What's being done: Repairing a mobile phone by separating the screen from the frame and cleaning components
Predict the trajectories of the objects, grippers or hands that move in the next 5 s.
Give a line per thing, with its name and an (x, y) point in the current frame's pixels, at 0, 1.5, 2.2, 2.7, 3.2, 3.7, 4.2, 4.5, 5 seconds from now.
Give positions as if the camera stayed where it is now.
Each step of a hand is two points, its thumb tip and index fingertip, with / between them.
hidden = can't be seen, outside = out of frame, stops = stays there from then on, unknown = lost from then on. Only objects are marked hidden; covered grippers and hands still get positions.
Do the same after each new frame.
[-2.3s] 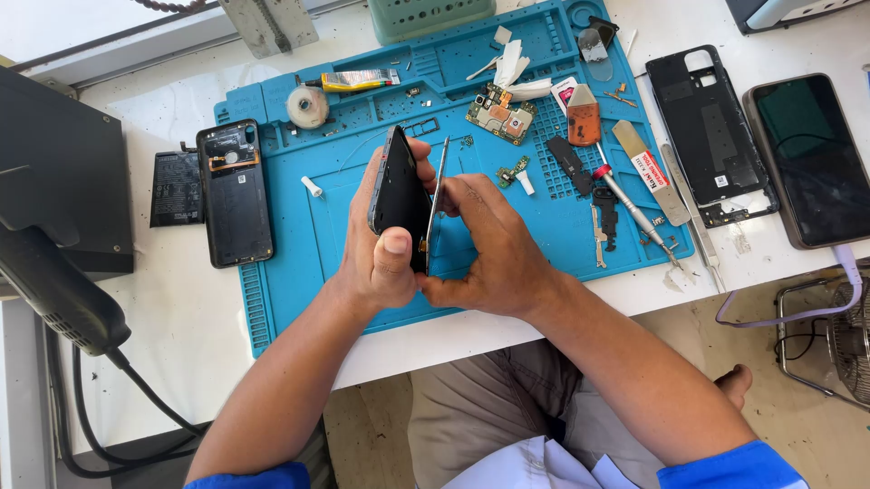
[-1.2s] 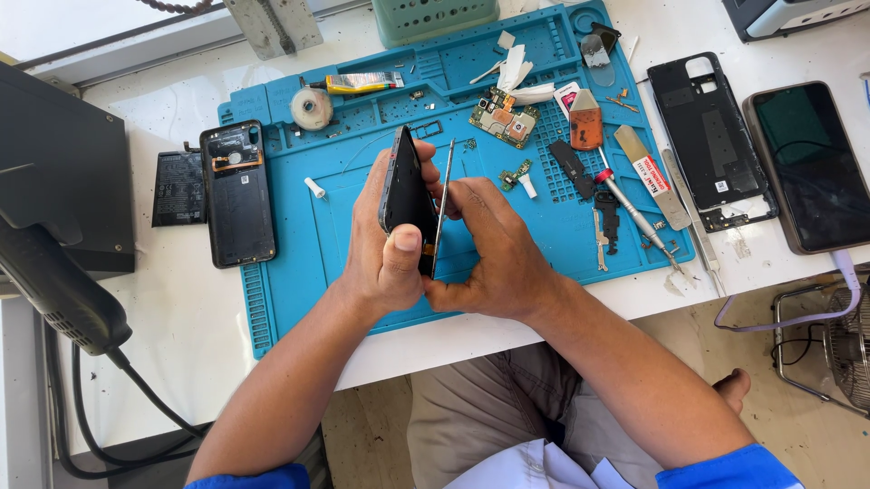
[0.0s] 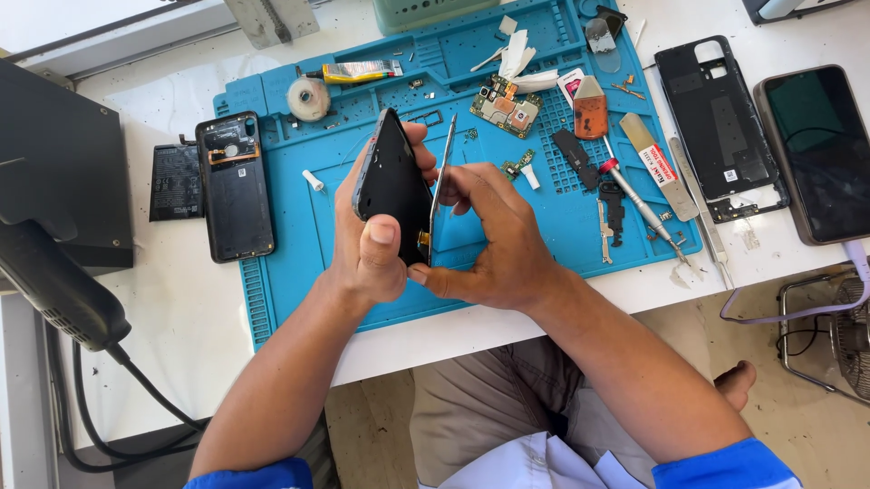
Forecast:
black phone frame: (393, 186) (399, 187) (397, 192) (388, 190) (388, 195) (384, 194) (383, 194) (382, 193) (376, 191)
phone screen with orange flex cable: (440, 185) (445, 184) (459, 175) (459, 179) (464, 181) (472, 183) (480, 178) (491, 170) (516, 164)
left hand: (386, 226)/(421, 134) (397, 229)/(438, 140) (364, 211)/(424, 133) (347, 179)/(419, 124) (353, 174)/(421, 130) (350, 168)/(419, 132) (348, 170)/(418, 133) (346, 169)/(415, 135) (341, 167)/(409, 132)
right hand: (411, 268)/(434, 175) (414, 268)/(434, 189) (429, 256)/(445, 172) (434, 254)/(438, 171) (445, 242)/(440, 173) (452, 248)/(445, 181) (461, 245)/(457, 175) (469, 236)/(466, 169) (487, 227)/(484, 160)

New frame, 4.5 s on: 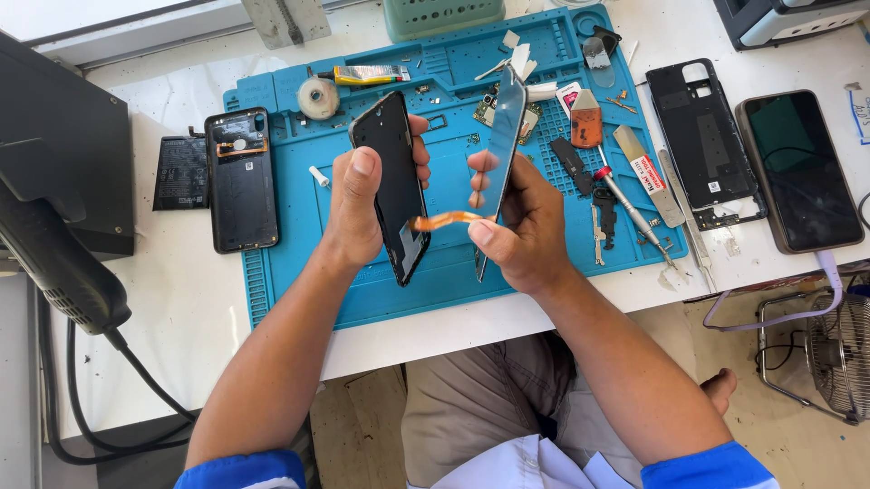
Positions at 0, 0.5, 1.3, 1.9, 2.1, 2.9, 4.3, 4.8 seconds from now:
black phone frame: (393, 183) (388, 182) (358, 173) (134, 141) (56, 145) (92, 161) (339, 182) (353, 180)
phone screen with orange flex cable: (500, 163) (526, 157) (577, 141) (547, 140) (428, 157) hidden (263, 226) (263, 226)
left hand: (363, 157)/(425, 131) (358, 155)/(420, 128) (313, 138)/(392, 115) outside/(140, 34) outside/(35, 71) outside/(128, 43) (253, 123)/(374, 111) (275, 125)/(382, 112)
right hand: (475, 228)/(472, 167) (491, 220)/(490, 158) (519, 204)/(540, 139) (506, 191)/(504, 137) (404, 210)/(400, 169) (261, 251)/(270, 207) (371, 306)/(371, 288) (387, 294)/(391, 291)

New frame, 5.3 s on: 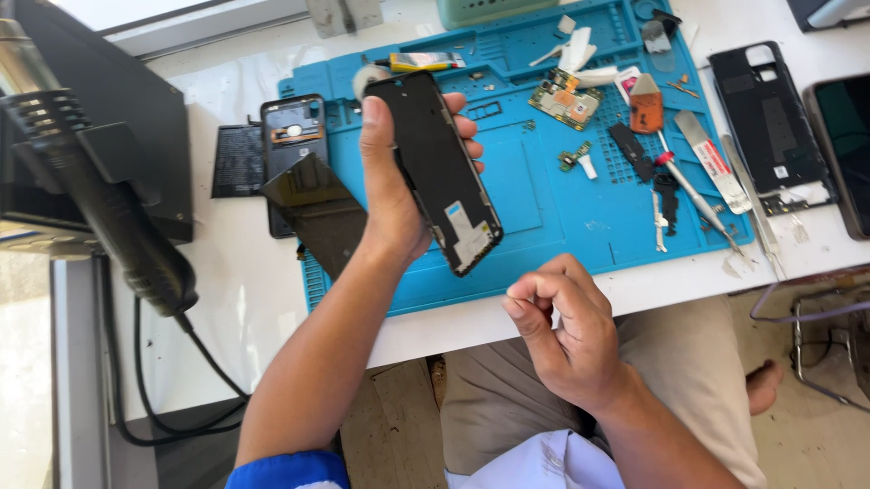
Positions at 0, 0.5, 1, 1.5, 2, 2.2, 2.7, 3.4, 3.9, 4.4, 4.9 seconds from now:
black phone frame: (434, 170) (460, 150) (471, 161) (492, 148) (491, 151) (500, 146) (512, 144) (483, 151) (537, 226) (540, 244) (548, 259)
left hand: (366, 106)/(461, 101) (438, 110)/(481, 98) (453, 116)/(482, 105) (445, 103)/(514, 88) (431, 99)/(512, 89) (466, 105)/(525, 100) (498, 130)/(525, 99) (492, 169)/(473, 94) (570, 315)/(526, 191) (587, 327)/(526, 223) (598, 323)/(541, 224)
right hand: (515, 304)/(517, 299) outside outside outside (531, 255)/(526, 232) (526, 260)/(519, 249) (559, 242)/(552, 254) (578, 229)/(576, 221) (608, 232)/(590, 220) (606, 221)/(590, 233) (597, 230)/(594, 243)

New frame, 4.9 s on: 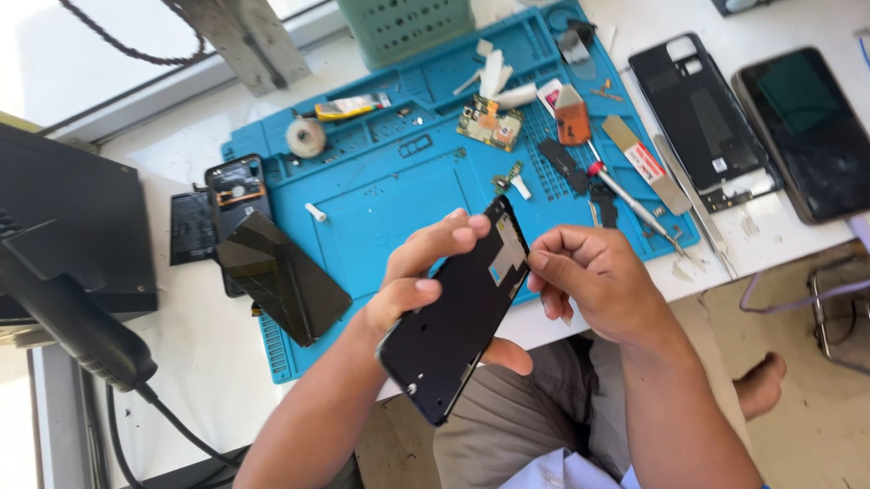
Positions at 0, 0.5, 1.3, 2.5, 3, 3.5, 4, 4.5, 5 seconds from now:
black phone frame: (457, 310) (471, 338) (510, 346) (505, 347) (502, 345) (504, 348) (509, 317) (468, 292) (471, 319)
left hand: (527, 363)/(429, 284) (539, 348)/(490, 264) (564, 345)/(536, 317) (561, 332)/(529, 335) (560, 332)/(526, 328) (554, 341)/(521, 321) (556, 345)/(501, 292) (484, 321)/(473, 247) (518, 329)/(485, 268)
right hand: (532, 260)/(533, 272) (511, 271)/(506, 292) (516, 256)/(523, 289) (529, 248)/(528, 278) (525, 252)/(520, 274) (517, 247)/(514, 265) (526, 269)/(529, 274) (537, 277)/(547, 289) (521, 288)/(538, 300)

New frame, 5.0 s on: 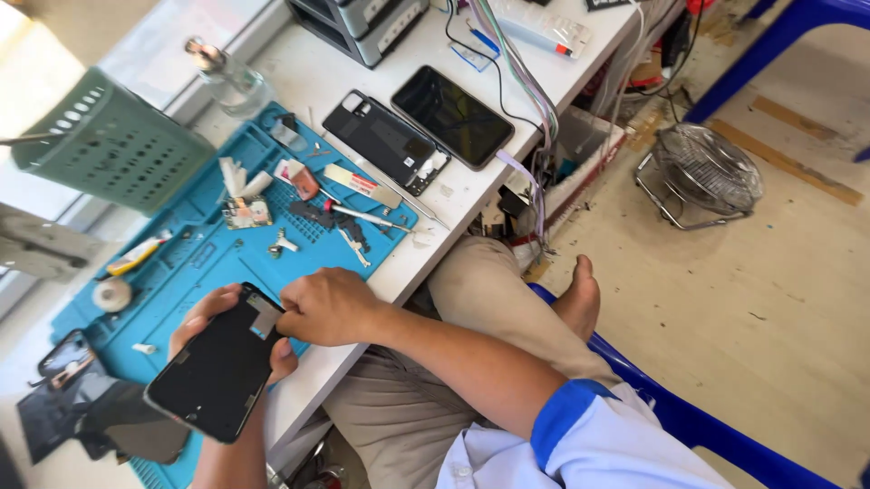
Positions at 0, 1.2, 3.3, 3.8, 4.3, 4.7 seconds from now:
black phone frame: (220, 361) (236, 358) (229, 302) (231, 378) (186, 372) (200, 366)
left hand: (284, 349)/(203, 322) (311, 340)/(248, 322) (258, 279)/(271, 275) (343, 383)/(342, 368) (255, 365)/(166, 307) (266, 357)/(178, 306)
right hand: (288, 318)/(310, 319) (289, 333)/(322, 328) (731, 99)/(731, 71) (334, 310)/(321, 295) (298, 329)/(320, 339) (325, 315)/(337, 331)

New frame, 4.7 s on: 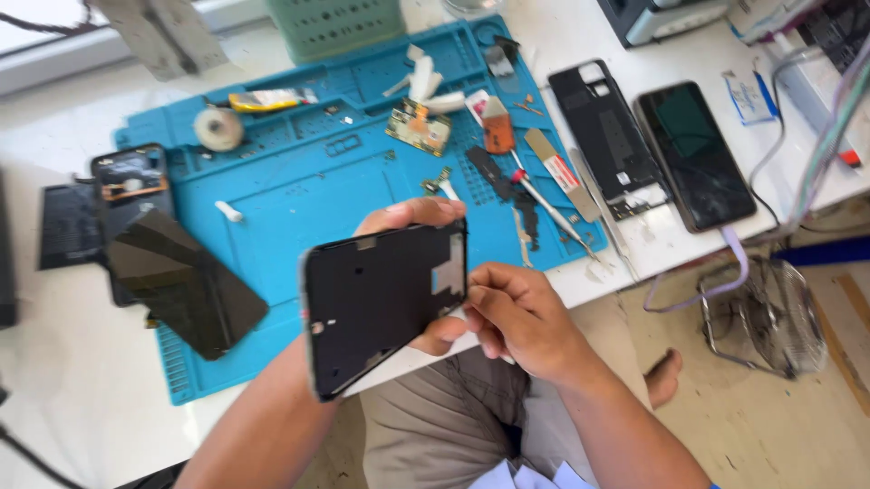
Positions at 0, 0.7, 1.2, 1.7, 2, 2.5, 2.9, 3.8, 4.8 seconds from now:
black phone frame: (385, 302) (459, 251) (400, 312) (389, 294) (377, 273) (389, 258) (390, 261) (345, 237) (369, 215)
left hand: (456, 329)/(401, 216) (487, 314)/(469, 197) (456, 345)/(461, 242) (444, 334)/(421, 215) (436, 335)/(407, 209) (434, 318)/(412, 195) (427, 321)/(401, 194) (409, 295)/(387, 180) (393, 271)/(420, 174)
right hand: (469, 287)/(477, 313) (503, 227)/(505, 243) (479, 255)/(470, 267) (475, 267)/(475, 275) (480, 267)/(479, 271) (482, 273)/(486, 289) (465, 285)/(483, 291) outside (461, 348)/(487, 313)

